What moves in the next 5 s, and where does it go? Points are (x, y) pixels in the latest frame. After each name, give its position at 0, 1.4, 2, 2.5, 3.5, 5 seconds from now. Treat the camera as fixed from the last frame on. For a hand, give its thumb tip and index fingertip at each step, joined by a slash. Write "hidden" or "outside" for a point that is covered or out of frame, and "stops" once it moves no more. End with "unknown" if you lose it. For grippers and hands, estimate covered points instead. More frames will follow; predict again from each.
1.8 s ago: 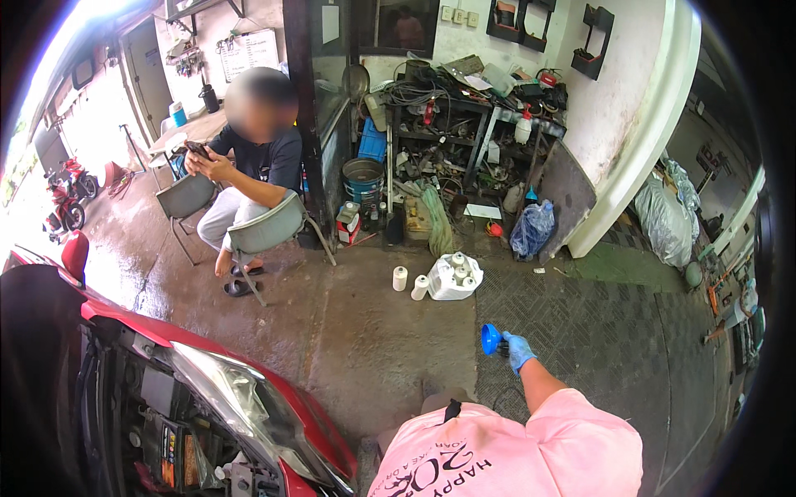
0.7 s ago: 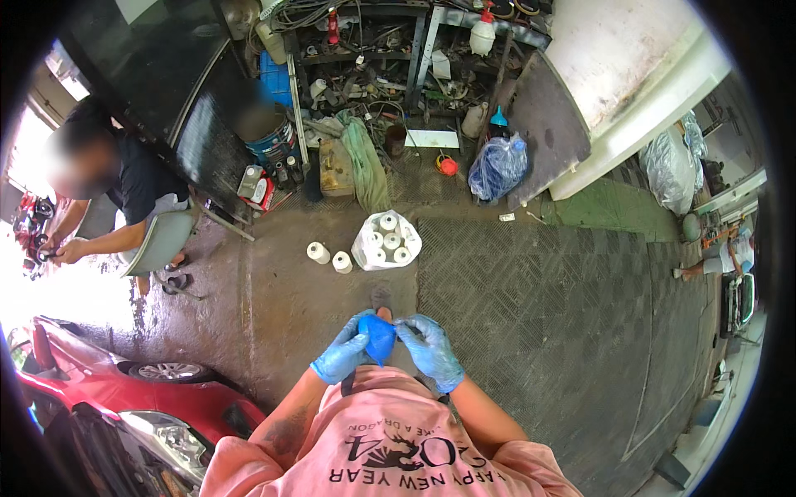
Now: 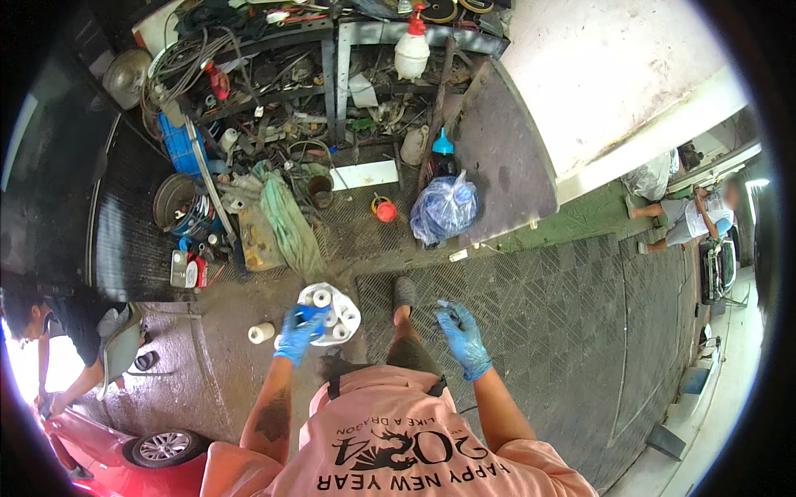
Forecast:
blue plastic funnel: (311, 316) (296, 275) (291, 233) (292, 220) (289, 222) (300, 239)
dirty green cloth: (291, 226) (291, 226) (295, 223) (301, 201) (296, 203) (298, 214)
left hand: (317, 317)/(310, 312) (296, 264)/(293, 275) (289, 228)/(288, 239) (284, 220)/(286, 229) (276, 227)/(283, 223) (290, 248)/(292, 238)
right hand: (439, 315)/(439, 303) (318, 160)/(318, 158) (278, 205)/(272, 206) (288, 184)/(286, 192) (292, 218)/(286, 218) (320, 217)/(318, 221)

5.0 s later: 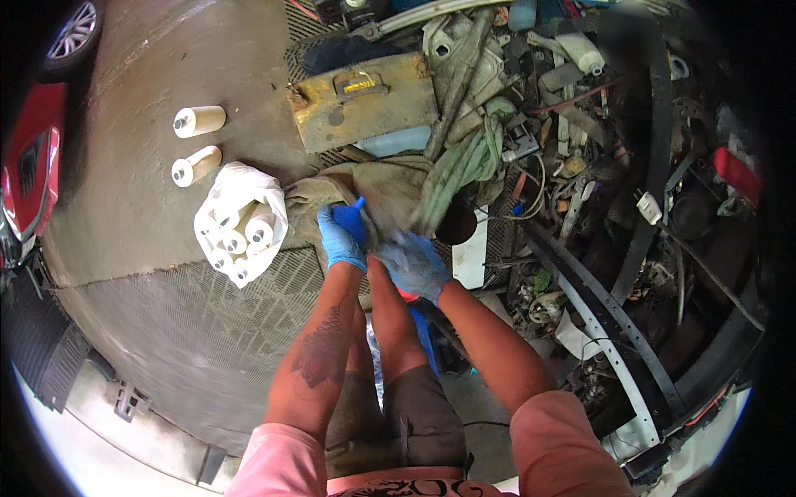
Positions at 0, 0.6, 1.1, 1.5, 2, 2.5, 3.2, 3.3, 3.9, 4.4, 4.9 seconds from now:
blue plastic funnel: (350, 222) (199, 463) (127, 477) (105, 466) (68, 395) hidden hidden hidden hidden hidden hidden
dirty green cloth: (410, 189) (393, 207) (393, 207) (393, 207) hidden hidden hidden hidden hidden hidden hidden
left hand: (330, 201)/(353, 200) (267, 458)/(149, 420) (154, 484)/(114, 458) (114, 461)/(102, 451) (72, 387)/(73, 387) unknown
right hand: (393, 259)/(388, 249) (244, 439)/(215, 403) (132, 470)/(124, 451) (75, 449)/(67, 431) unknown

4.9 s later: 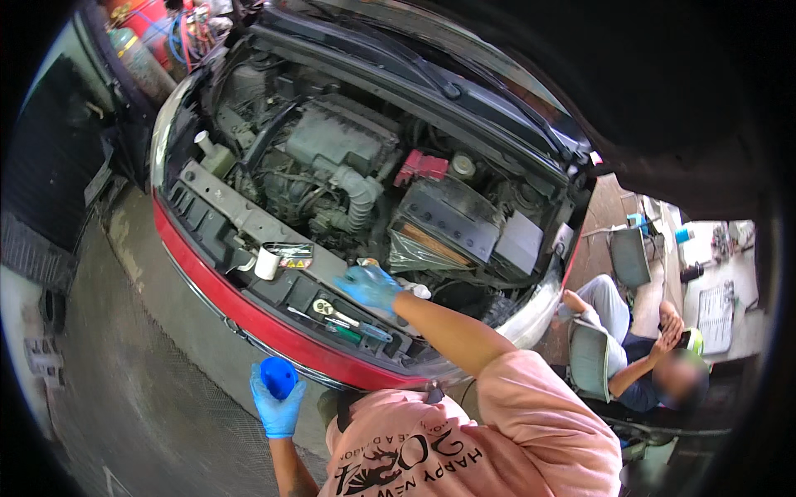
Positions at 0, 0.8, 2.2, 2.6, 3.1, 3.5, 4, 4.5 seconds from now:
blue plastic funnel: (277, 376) (261, 323) (328, 331) stops
green-handled screwdriver: (337, 329) (318, 326) hidden hidden hidden hidden hidden hidden
left hand: (301, 387)/(257, 365) (279, 325)/(244, 318) (454, 280)/(450, 259) (466, 249)/(470, 244) (482, 248)/(481, 240) (495, 248)/(490, 239) (492, 243)/(487, 231) (477, 259)/(474, 241)
right hand: (337, 283)/(348, 281) (328, 342)/(330, 332) (518, 264)/(512, 256) (506, 236)/(501, 239) (498, 237)/(497, 230) (501, 241)/(499, 236) (489, 235)/(494, 226) (499, 236)/(496, 228)

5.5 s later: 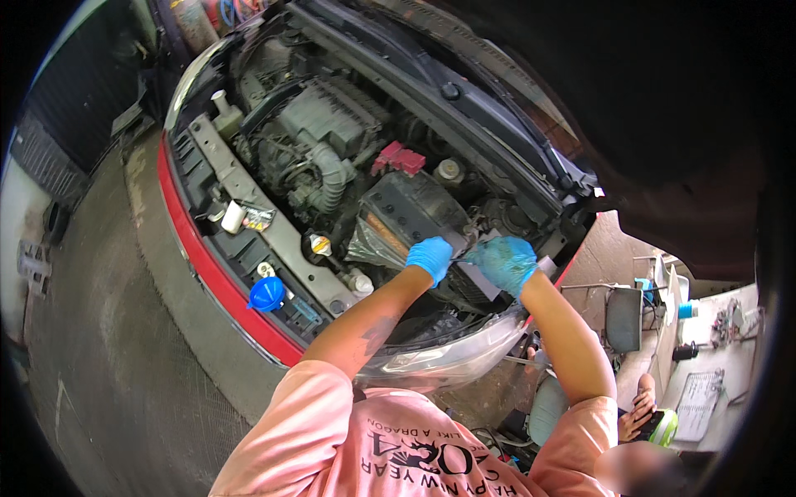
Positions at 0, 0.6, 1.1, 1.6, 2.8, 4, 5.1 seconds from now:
green-handled screwdriver: (465, 257) (498, 232) (475, 232) (485, 234) hidden hidden hidden
small black battery cap: (446, 255) (446, 249) (443, 248) (423, 259) hidden hidden hidden
left hand: (447, 259)/(443, 257) (445, 263)/(440, 259) (443, 263)/(438, 260) (419, 264)/(415, 258) (417, 250)/(419, 234) (423, 231)/(428, 216) (429, 235)/(437, 217)
right hand: (477, 259)/(482, 254) (504, 241)/(505, 231) (479, 238)/(476, 231) (485, 240)/(484, 232) (436, 244)/(425, 236) (428, 217)/(430, 212) (437, 238)/(440, 233)

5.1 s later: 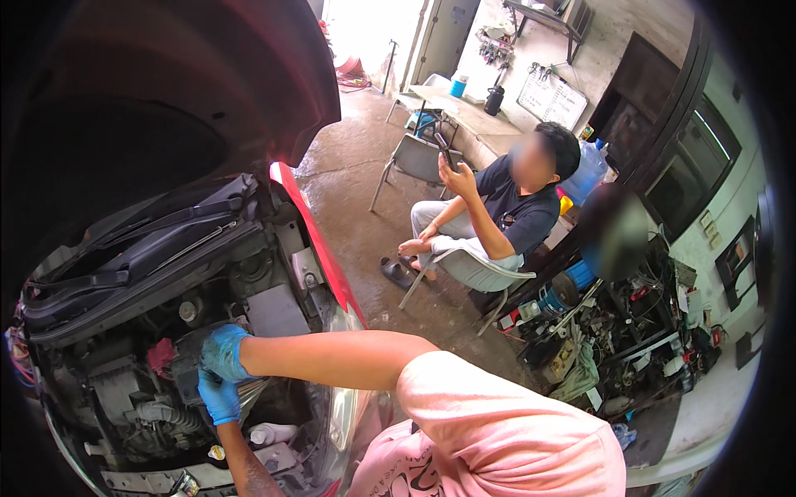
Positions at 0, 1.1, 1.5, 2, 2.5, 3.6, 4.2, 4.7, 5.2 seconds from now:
green-handled screwdriver: hidden hidden hidden hidden hidden (216, 343) (218, 358) (223, 364) hidden
small black battery cap: hidden hidden hidden hidden (238, 362) (212, 430) outside hidden hidden
left hand: (226, 369)/(213, 354) (230, 364)/(225, 355) (235, 367)/(227, 361) (243, 363)/(235, 352) (243, 368)/(242, 361) (219, 429)/(215, 430) outside (251, 381)/(221, 374) (228, 356)/(221, 356)
right hand: (219, 377)/(220, 367) (220, 366)/(219, 360) (217, 369)/(217, 362) (225, 367)/(228, 362) (220, 356)/(223, 348) (218, 343)/(212, 339) (219, 359)/(215, 356) (231, 365)/(222, 365) (210, 352)/(215, 342)

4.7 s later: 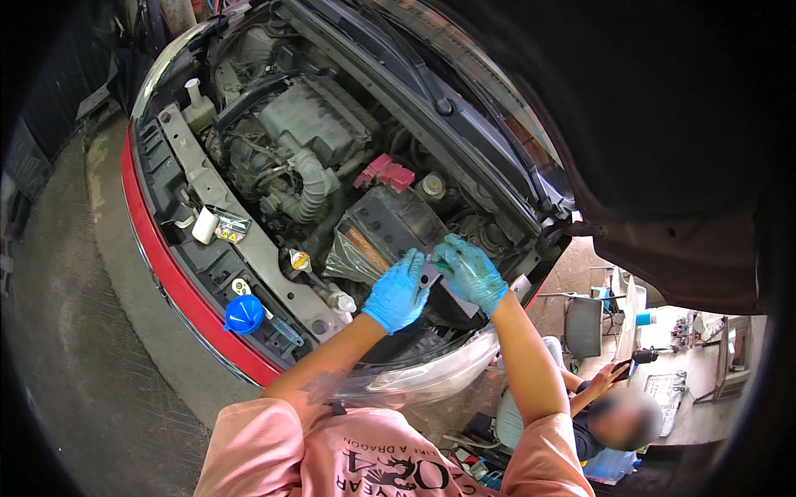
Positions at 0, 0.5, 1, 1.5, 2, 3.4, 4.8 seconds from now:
small black battery cap: (400, 253) hidden hidden hidden (412, 239) (401, 239) (244, 248)
left hand: (422, 287)/(416, 254) (435, 255)/(426, 245) (425, 248)/(427, 236) (417, 245)/(415, 232) (426, 250)/(424, 239) (397, 257)/(399, 247) (260, 257)/(254, 245)
right hand: (439, 267)/(436, 258) (435, 237)/(441, 237) (428, 231)/(435, 232) (421, 234)/(425, 228) (422, 239)/(429, 232) (435, 246)/(442, 242) (424, 248)/(422, 244)

